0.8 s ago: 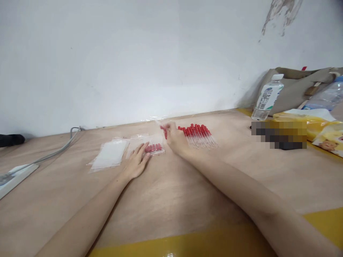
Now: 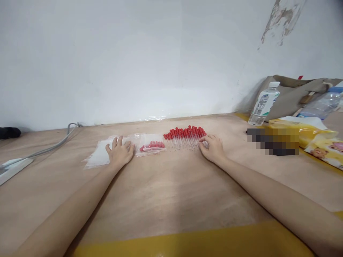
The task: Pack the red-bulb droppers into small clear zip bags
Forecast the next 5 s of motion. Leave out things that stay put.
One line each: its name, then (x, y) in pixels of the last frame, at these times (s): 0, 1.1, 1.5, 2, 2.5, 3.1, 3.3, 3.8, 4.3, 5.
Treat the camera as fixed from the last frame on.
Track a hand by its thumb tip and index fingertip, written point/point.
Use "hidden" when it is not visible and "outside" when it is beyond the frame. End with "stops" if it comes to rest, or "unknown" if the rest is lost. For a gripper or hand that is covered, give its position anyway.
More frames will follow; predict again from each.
small clear zip bag: (132, 144) (183, 170) (183, 170) (183, 170) (183, 169) (184, 169) (184, 169) (185, 169) (182, 168) (182, 168)
red-bulb dropper: hidden hidden hidden (200, 135) (203, 136) (198, 160) (198, 165) (191, 170) (192, 169) (189, 171)
left hand: (134, 145)/(132, 144) (173, 178)/(181, 167) unknown
right hand: (201, 143)/(200, 144) (197, 136)/(197, 138) (194, 134)/(196, 136) (195, 134)/(196, 139) (199, 138)/(208, 126) (204, 153)/(208, 151) (208, 167)/(209, 163) (200, 171)/(202, 170) (199, 172)/(199, 169) (200, 172)/(200, 173)

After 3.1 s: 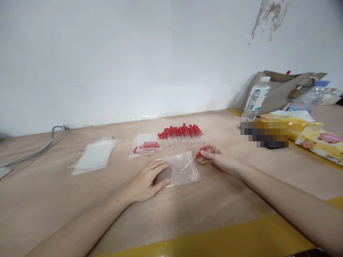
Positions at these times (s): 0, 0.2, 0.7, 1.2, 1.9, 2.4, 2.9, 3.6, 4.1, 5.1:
red-bulb dropper: (194, 159) (194, 165) (187, 170) (188, 169) (185, 172) (183, 171) (178, 173) stops
red-bulb dropper: hidden hidden hidden hidden hidden hidden hidden (189, 123) (205, 148) (181, 165)
left hand: (168, 180)/(172, 164) (169, 181)/(172, 164) (170, 181)/(174, 166) (171, 180)/(176, 168) (169, 181)/(174, 168) (168, 180)/(173, 167) (163, 173)/(170, 168) (165, 177)/(168, 164) (164, 172)/(168, 163) (165, 176)/(169, 164)
right hand: (200, 151)/(203, 149) (204, 165)/(205, 161) (197, 170)/(198, 169) (195, 171)/(196, 168) (197, 171)/(197, 172) (192, 167)/(197, 167) (196, 147)/(197, 148) (187, 116)/(188, 117) (212, 137)/(217, 137) (194, 158)/(191, 158)

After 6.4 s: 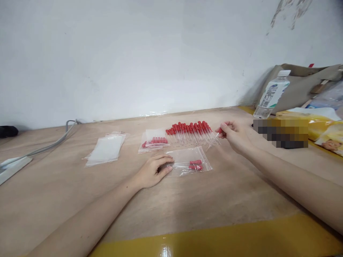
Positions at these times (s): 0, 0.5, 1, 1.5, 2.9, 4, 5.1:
red-bulb dropper: (216, 136) (204, 155) (189, 159) (188, 159) hidden hidden hidden
red-bulb dropper: hidden hidden hidden (207, 133) (201, 150) (187, 158) hidden
red-bulb dropper: hidden hidden hidden hidden hidden (206, 130) (211, 141)
right hand: (219, 122)/(223, 125) (208, 156)/(211, 153) (201, 158)/(199, 156) (205, 134)/(204, 135) (209, 143)/(209, 144) (202, 127)/(201, 128) (218, 129)/(220, 133)

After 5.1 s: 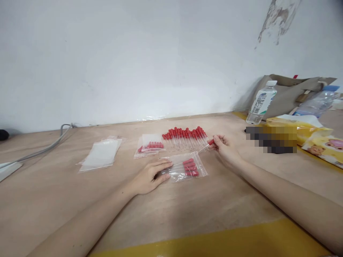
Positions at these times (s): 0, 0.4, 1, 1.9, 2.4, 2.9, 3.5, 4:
small clear zip bag: (185, 166) (185, 166) (186, 166) (187, 166) (176, 179) (123, 180) (128, 145) (128, 145)
small clear zip bag: hidden hidden hidden hidden hidden (104, 153) (105, 149) (109, 129)
red-bulb dropper: (206, 146) (203, 148) (193, 156) (182, 161) hidden hidden hidden hidden
left hand: (169, 176)/(175, 165) (169, 175)/(175, 164) (169, 175)/(176, 163) (168, 175)/(176, 164) (170, 173)/(173, 166) (121, 198)/(127, 198) (118, 148)/(114, 142) (115, 138)/(116, 132)
right hand: (213, 135)/(215, 139) (210, 140)/(212, 142) (197, 158)/(194, 155) (200, 150)/(195, 147) (197, 177)/(187, 175) (203, 158)/(197, 158) (206, 154)/(200, 155) (205, 146)/(201, 145)

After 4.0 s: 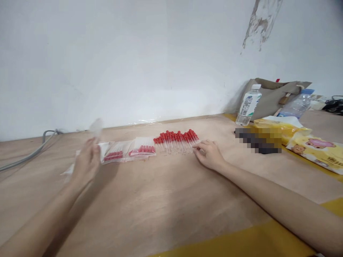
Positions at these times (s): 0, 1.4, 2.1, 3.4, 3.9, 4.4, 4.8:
small clear zip bag: (95, 136) (173, 171) (173, 170) (171, 171) (171, 170) (174, 168) (176, 169)
red-bulb dropper: hidden (199, 149) (186, 166) (175, 173) (174, 171) (175, 169) (178, 174)
left hand: (101, 145)/(103, 138) (163, 185)/(170, 175) (162, 185)/(170, 170) (165, 184)/(172, 170) (164, 182)/(170, 167) (163, 180)/(169, 172) (163, 180)/(170, 172)
right hand: (197, 149)/(193, 148) (199, 144)/(206, 139) (196, 167)/(196, 163) (185, 169)/(187, 167) (182, 171)/(187, 168) (188, 164)/(192, 161) (189, 169)/(196, 170)

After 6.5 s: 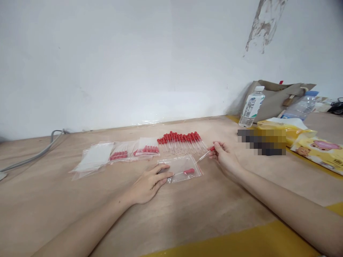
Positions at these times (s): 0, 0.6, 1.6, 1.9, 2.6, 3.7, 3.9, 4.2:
red-bulb dropper: (206, 153) (202, 157) (183, 173) (183, 173) (183, 173) (183, 173) (183, 173) hidden
red-bulb dropper: hidden hidden hidden (202, 142) (202, 140) (189, 163) (192, 165) (182, 169)
left hand: (165, 179)/(175, 175) (167, 180)/(174, 170) (167, 180)/(175, 172) (166, 179)/(174, 172) (167, 181)/(175, 173) (167, 181)/(172, 167) stops
right hand: (213, 142)/(214, 144) (209, 151)/(211, 151) (198, 156)/(197, 156) (197, 140)/(199, 141) (198, 139)/(203, 133) (198, 162)/(195, 162) (199, 166)/(194, 164) (191, 166)/(191, 166)

